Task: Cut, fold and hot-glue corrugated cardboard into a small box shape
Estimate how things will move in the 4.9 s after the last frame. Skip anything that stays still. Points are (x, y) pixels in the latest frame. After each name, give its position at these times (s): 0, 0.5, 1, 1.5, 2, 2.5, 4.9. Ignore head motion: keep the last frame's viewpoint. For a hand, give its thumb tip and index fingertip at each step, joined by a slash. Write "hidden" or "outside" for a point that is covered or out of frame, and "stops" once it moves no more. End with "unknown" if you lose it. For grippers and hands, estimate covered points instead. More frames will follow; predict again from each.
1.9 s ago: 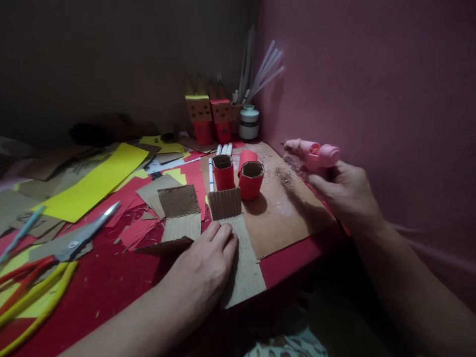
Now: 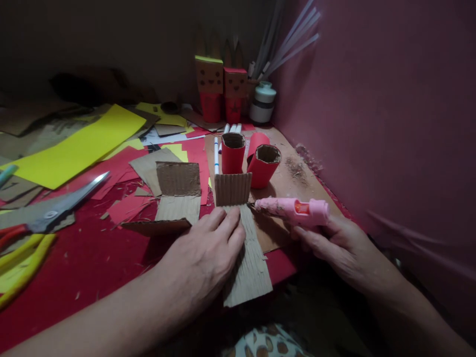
pink hot glue gun: (299, 211) (297, 211) (299, 211) (300, 220) (305, 228) (310, 233) hidden
right hand: (293, 229)/(273, 201) (293, 227)/(271, 200) (294, 228)/(271, 201) (295, 243)/(275, 209) (301, 248)/(277, 216) (304, 253)/(280, 218) unknown

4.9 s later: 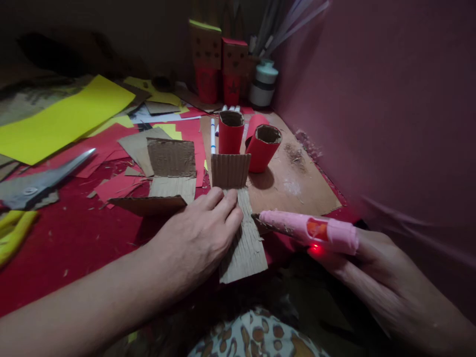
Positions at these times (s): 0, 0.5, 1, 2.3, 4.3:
pink hot glue gun: hidden (316, 232) hidden (318, 237) (311, 169)
U-shaped folded cardboard piece: (171, 187) (171, 187) (171, 187) (171, 187) (144, 165)
left hand: (228, 223)/(236, 213) (229, 221)/(235, 213) (229, 222)/(236, 214) (228, 222)/(236, 214) (127, 178)/(139, 166)

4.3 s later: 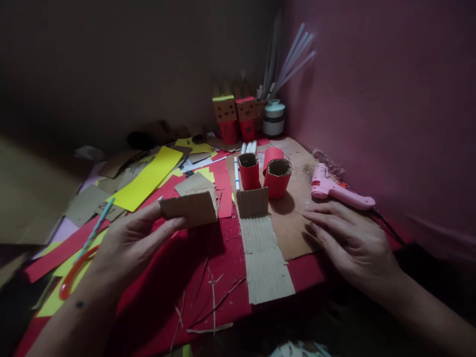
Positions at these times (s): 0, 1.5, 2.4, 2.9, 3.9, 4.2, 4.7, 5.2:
U-shaped folded cardboard piece: (193, 207) (261, 238) (271, 230) stops
left hand: (186, 220)/(191, 209) (265, 251)/(252, 248) (275, 238)/(267, 239) (273, 239)/(269, 237) (272, 235)/(274, 227) (271, 236)/(273, 228) (273, 234)/(274, 233) (275, 232)/(278, 225)
right hand: (313, 226)/(303, 218) (298, 231)/(288, 210) (300, 276)/(285, 273) (300, 275)/(284, 272) (303, 279)/(286, 274) (301, 280)/(284, 273) (302, 278)/(290, 279) (303, 277)/(289, 278)

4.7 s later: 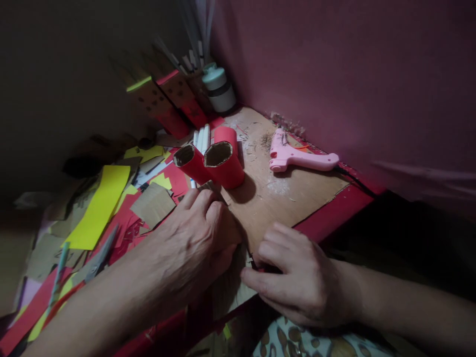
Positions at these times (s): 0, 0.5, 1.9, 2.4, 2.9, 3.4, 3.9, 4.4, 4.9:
U-shaped folded cardboard piece: (227, 229) (227, 230) (225, 231) (206, 235) (206, 235) (211, 233) (206, 236) stops
long creased cardboard strip: (230, 283) (230, 283) (230, 283) (230, 283) (221, 272) (218, 264) (212, 267) (210, 268) (214, 268)
left hand: (225, 238)/(226, 236) (227, 234)/(232, 224) (226, 241)/(232, 213) (177, 195)/(177, 188) (191, 207)/(198, 211) (210, 205)/(210, 213) (213, 204)/(206, 218) (213, 206)/(214, 184) (218, 206)/(215, 205)
right hand: (258, 281)/(252, 281) (258, 281)/(250, 281) (258, 279)/(253, 283) (260, 275)/(251, 281) (253, 259)/(236, 267) (242, 247)/(233, 249) (221, 262)/(214, 245) (225, 255)/(216, 250) (227, 257)/(224, 260)

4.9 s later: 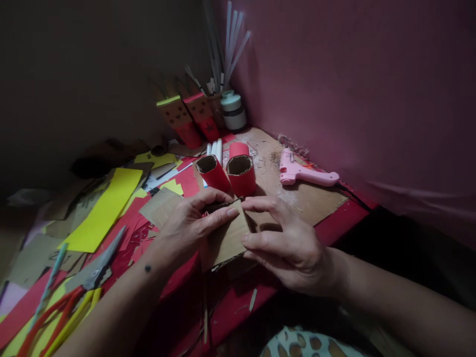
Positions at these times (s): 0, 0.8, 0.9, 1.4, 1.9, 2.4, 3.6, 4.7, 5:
long creased cardboard strip: (237, 265) (235, 266) (236, 266) (235, 269) (235, 269) (230, 273) stops
left hand: (241, 208)/(235, 209) (228, 206)/(231, 211) (229, 206)/(235, 208) (217, 207)/(226, 202) (203, 226)/(212, 217) (199, 227)/(209, 212) (207, 227)/(205, 223) (209, 229)/(216, 221) (209, 228)/(215, 209)
right hand: (253, 252)/(251, 254) (248, 255)/(251, 251) (248, 254)/(250, 249) (247, 255)/(247, 250) (250, 255)/(247, 250) (254, 255)/(244, 251) (255, 251)/(245, 250) (252, 254)/(239, 246) (252, 254)/(242, 245)

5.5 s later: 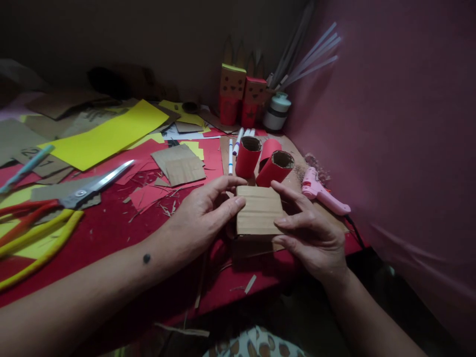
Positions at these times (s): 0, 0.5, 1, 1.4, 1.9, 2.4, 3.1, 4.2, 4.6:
long creased cardboard strip: (254, 246) (256, 248) (263, 248) (259, 248) (261, 248) (255, 248) (264, 247) (270, 246) (269, 246)
left hand: (249, 197)/(249, 187) (254, 199)/(258, 189) (258, 246)/(259, 186) (249, 235)/(260, 188) (251, 247)/(260, 188) (248, 250)/(261, 188) (253, 242)/(259, 183) (245, 232)/(261, 184) (245, 232)/(259, 184)
right hand: (274, 238)/(278, 227) (277, 237)/(282, 227) (276, 238)/(280, 228) (274, 246)/(280, 229) (276, 244)/(282, 231) (272, 246)/(276, 232) (278, 244)/(279, 230) (283, 242)/(282, 233) (281, 241)/(280, 234)

